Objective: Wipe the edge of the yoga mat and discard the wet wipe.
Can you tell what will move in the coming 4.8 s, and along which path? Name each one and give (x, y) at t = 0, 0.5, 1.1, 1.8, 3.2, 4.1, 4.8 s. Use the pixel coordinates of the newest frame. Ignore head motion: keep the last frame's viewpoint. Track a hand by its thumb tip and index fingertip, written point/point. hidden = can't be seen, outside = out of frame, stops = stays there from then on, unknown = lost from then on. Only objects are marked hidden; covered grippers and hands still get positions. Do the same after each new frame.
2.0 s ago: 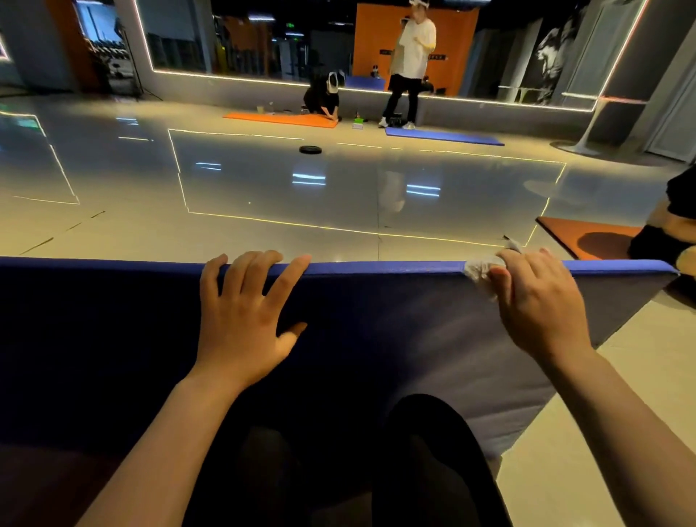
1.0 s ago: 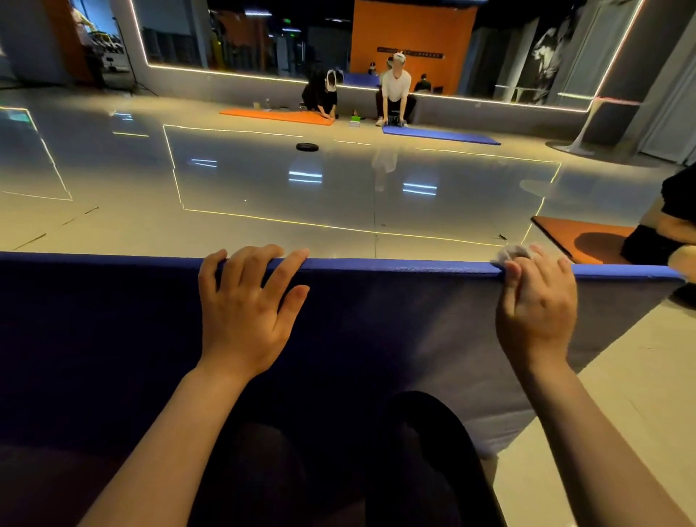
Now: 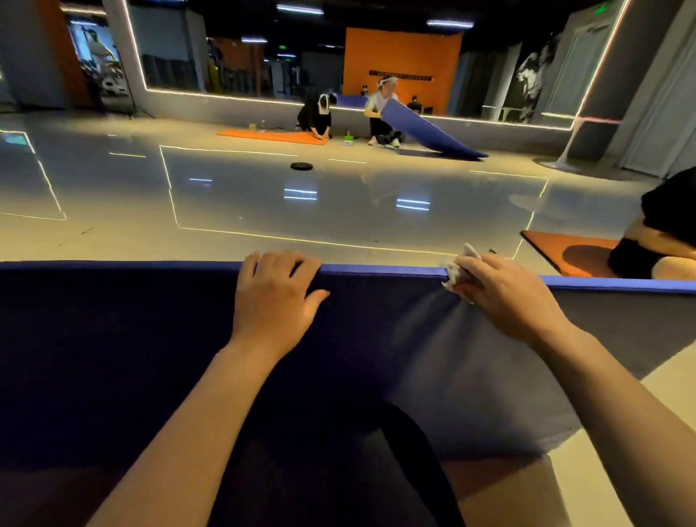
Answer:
blue yoga mat: (337, 364) (334, 359) (356, 345) (352, 350) (350, 350) (282, 357) (293, 354)
white wet wipe: (459, 267) (380, 266) (503, 265) (522, 258) (502, 267) (349, 251) (435, 251)
left hand: (321, 297)/(313, 265) (286, 313)/(285, 260) (292, 301)/(289, 252) (298, 313)/(289, 261) (301, 297)/(290, 264) (220, 306)/(199, 256) (221, 288)/(202, 258)
right hand: (447, 280)/(458, 269) (383, 275)/(377, 272) (502, 268)/(496, 268) (525, 264)/(516, 267) (509, 278)/(499, 276) (347, 270)/(343, 257) (423, 268)/(423, 261)

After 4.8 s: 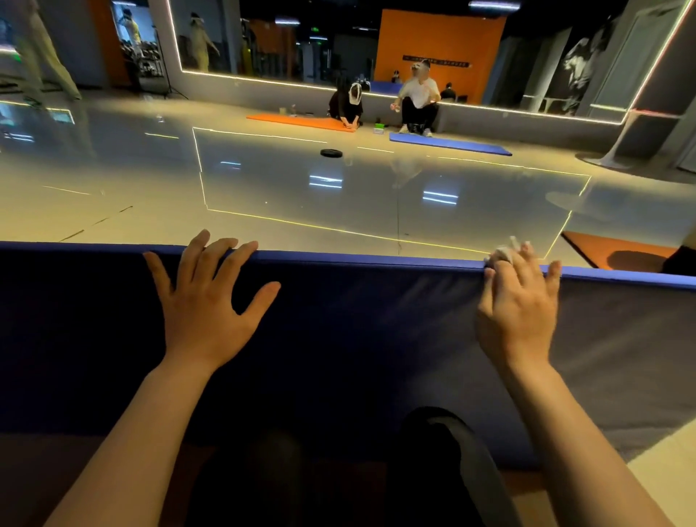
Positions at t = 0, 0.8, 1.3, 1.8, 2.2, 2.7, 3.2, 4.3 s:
blue yoga mat: (343, 359) (380, 354) (422, 359) (408, 361) (404, 359) (376, 366) (362, 378) (375, 382)
white wet wipe: (505, 254) (511, 253) (624, 282) (474, 259) (530, 257) (490, 274) (383, 262) (395, 276)
left hand: (272, 282)/(250, 248) (327, 242)/(313, 214) (391, 261)/(364, 252) (391, 257)/(369, 244) (376, 273)/(366, 241) (307, 284)/(282, 271) (308, 284)/(283, 271) (339, 276)/(323, 232)
right hand: (491, 273)/(487, 264) (513, 278)/(495, 264) (627, 294)/(605, 288) (453, 277)/(451, 271) (486, 282)/(504, 271) (474, 284)/(482, 272) (338, 287)/(357, 275) (390, 306)/(400, 299)

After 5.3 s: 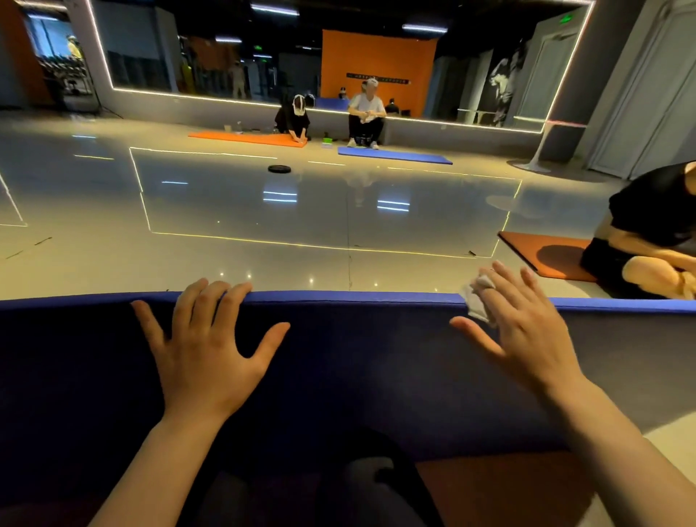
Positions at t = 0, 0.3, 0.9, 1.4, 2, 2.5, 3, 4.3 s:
blue yoga mat: (337, 380) (338, 377) (333, 376) (302, 373) (312, 374) (320, 378) (311, 382) (325, 380)
white wet wipe: (477, 298) (460, 292) (490, 294) (334, 283) (360, 287) (533, 300) (342, 297) (459, 291)
left hand: (282, 326)/(244, 296) (290, 319)/(251, 296) (279, 304)/(252, 287) (272, 304)/(251, 269) (276, 315)/(253, 258) (273, 323)/(251, 273) (260, 358)/(250, 280) (234, 343)/(222, 278)
right hand: (449, 313)/(473, 299) (436, 294)/(450, 297) (475, 299)/(482, 293) (309, 311)/(325, 273) (333, 295)/(355, 280) (519, 301)/(528, 297) (333, 325)/(338, 292) (433, 301)/(456, 283)

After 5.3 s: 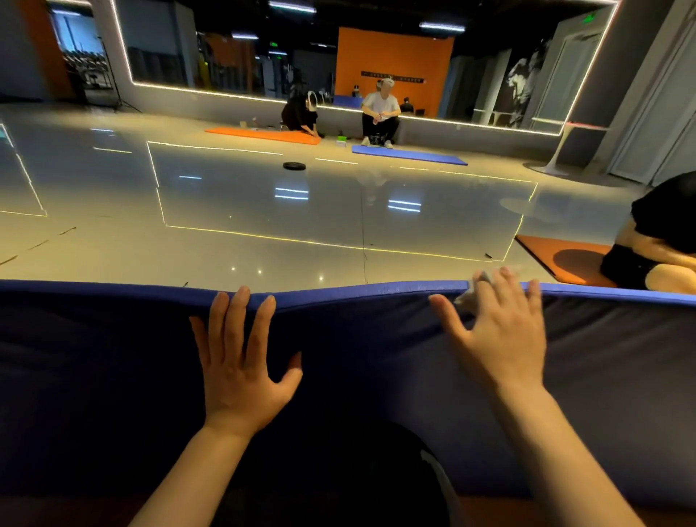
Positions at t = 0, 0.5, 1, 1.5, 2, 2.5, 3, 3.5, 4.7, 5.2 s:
blue yoga mat: (348, 386) (340, 388) (335, 395) (333, 389) (303, 389) (283, 405) (309, 393) (282, 409) (350, 396) (355, 392)
white wet wipe: (472, 294) (406, 293) (311, 293) (474, 282) (331, 299) (233, 298) (454, 285) (267, 302) (417, 279) (524, 301)
left hand: (294, 347)/(264, 290) (287, 350)/(262, 291) (302, 355)/(271, 294) (294, 353)/(268, 292) (220, 348)/(185, 282) (222, 364)/(190, 282) (239, 340)/(197, 285) (221, 351)/(181, 287) (322, 325)/(297, 284) (314, 322)/(294, 282)
right hand: (440, 293)/(471, 288) (389, 309)/(408, 283) (279, 330)/(302, 289) (442, 287)/(470, 286) (309, 328)/(331, 288) (175, 329)/(231, 267) (425, 296)/(458, 291) (269, 345)/(274, 293) (394, 323)/(409, 287) (481, 322)/(512, 298)

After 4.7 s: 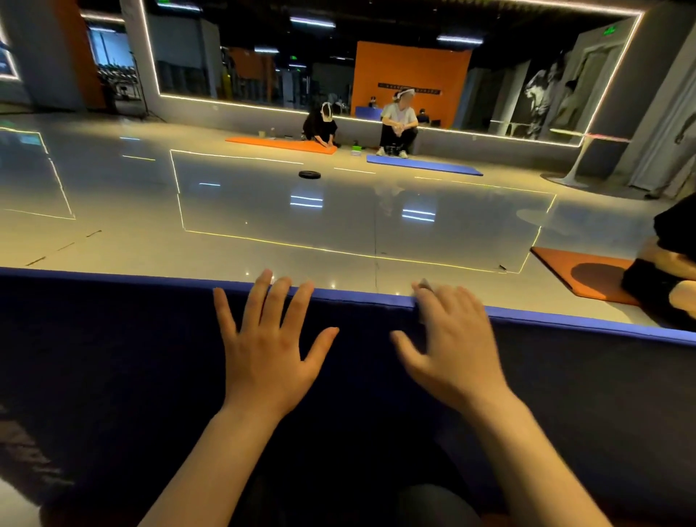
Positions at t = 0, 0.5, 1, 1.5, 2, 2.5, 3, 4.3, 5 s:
blue yoga mat: (353, 402) (359, 398) (346, 399) (354, 402) (361, 402) (353, 400) (367, 397) (374, 401) (373, 400)
white wet wipe: (423, 289) (531, 314) (404, 294) (449, 294) (461, 319) (394, 284) (444, 301) (435, 298) (415, 297)
right hand: (399, 331)/(415, 296) (486, 334)/(519, 310) (365, 323)/(394, 291) (402, 321)/(431, 293) (454, 331)/(475, 312) (365, 296)/(385, 288) (416, 313)/(432, 296) (440, 305)/(427, 304) (419, 310)/(412, 301)

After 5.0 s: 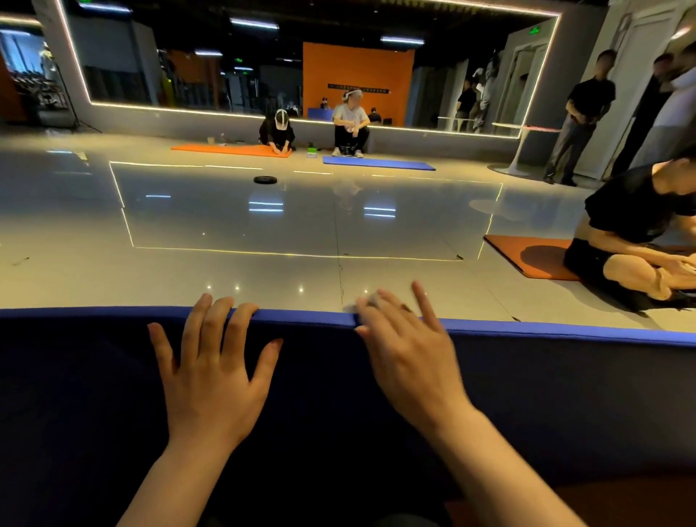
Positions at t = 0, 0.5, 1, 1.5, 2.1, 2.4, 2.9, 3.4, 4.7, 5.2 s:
blue yoga mat: (332, 418) (349, 413) (385, 409) (390, 400) (417, 363) (419, 368) (409, 382) (424, 370) (478, 378) (409, 385)
white wet wipe: (367, 305) (408, 298) (394, 304) (439, 305) (455, 277) (469, 286) (449, 270) (478, 278) (428, 283) hidden
left hand: (278, 343)/(249, 312) (277, 335)/(253, 312) (310, 340)/(281, 316) (316, 322)/(294, 301) (328, 328)/(318, 308) (324, 313)/(331, 281) (305, 300)/(318, 283) (329, 318)/(346, 296) (343, 303)/(333, 298) (340, 309)/(339, 299)
right hand: (370, 319)/(364, 309) (403, 308)/(396, 304) (382, 325)/(383, 310) (427, 315)/(426, 311) (442, 286)/(439, 282) (459, 295)/(455, 299) (436, 275)/(436, 279) (467, 286)/(457, 278) (385, 291)/(382, 300) (494, 290)/(486, 302)

